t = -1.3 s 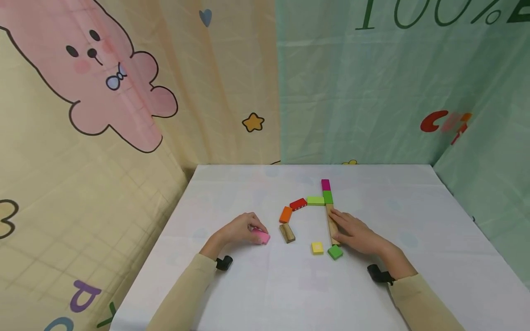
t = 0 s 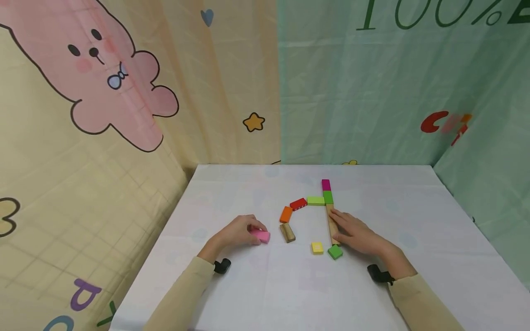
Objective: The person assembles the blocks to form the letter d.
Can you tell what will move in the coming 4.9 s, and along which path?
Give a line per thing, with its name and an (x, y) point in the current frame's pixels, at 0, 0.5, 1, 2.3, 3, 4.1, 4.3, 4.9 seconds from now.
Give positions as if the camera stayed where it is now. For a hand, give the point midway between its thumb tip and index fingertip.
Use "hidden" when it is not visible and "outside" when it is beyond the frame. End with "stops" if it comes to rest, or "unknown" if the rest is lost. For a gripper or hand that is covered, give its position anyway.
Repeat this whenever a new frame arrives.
pink rectangular block: (261, 236) (262, 230) (274, 230) (294, 234) (304, 240) (307, 245) stops
left hand: (263, 239) (265, 234) (277, 233) (297, 238) (306, 244) stops

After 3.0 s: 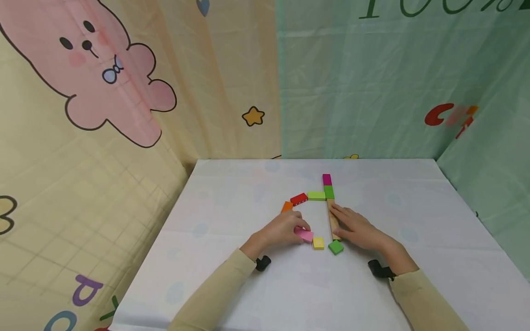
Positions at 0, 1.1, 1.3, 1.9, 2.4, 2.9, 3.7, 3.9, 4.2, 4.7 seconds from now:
left hand: (307, 239) (306, 243) (304, 242) (305, 240) (297, 223) (294, 222) (298, 225) (298, 225) unknown

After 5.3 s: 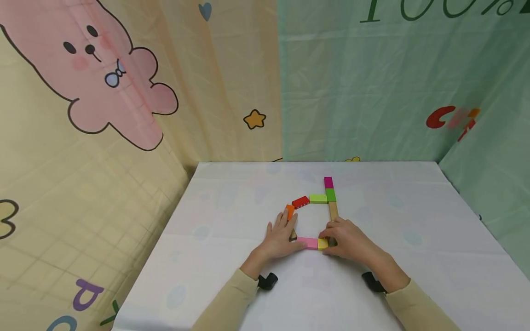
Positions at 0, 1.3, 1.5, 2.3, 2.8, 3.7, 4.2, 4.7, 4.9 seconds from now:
right hand: (320, 250) (318, 246) (321, 250) (336, 256) (338, 257) (338, 256) (334, 255) (330, 254) (328, 252)

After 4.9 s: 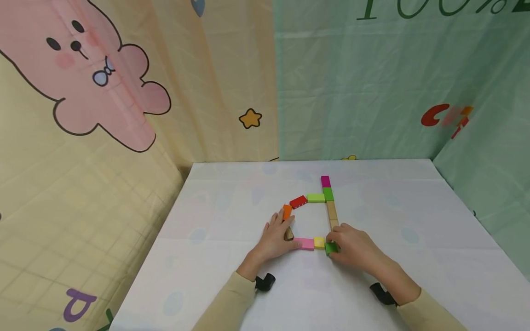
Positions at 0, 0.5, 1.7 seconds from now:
left hand: (297, 230) (297, 232) (297, 242)

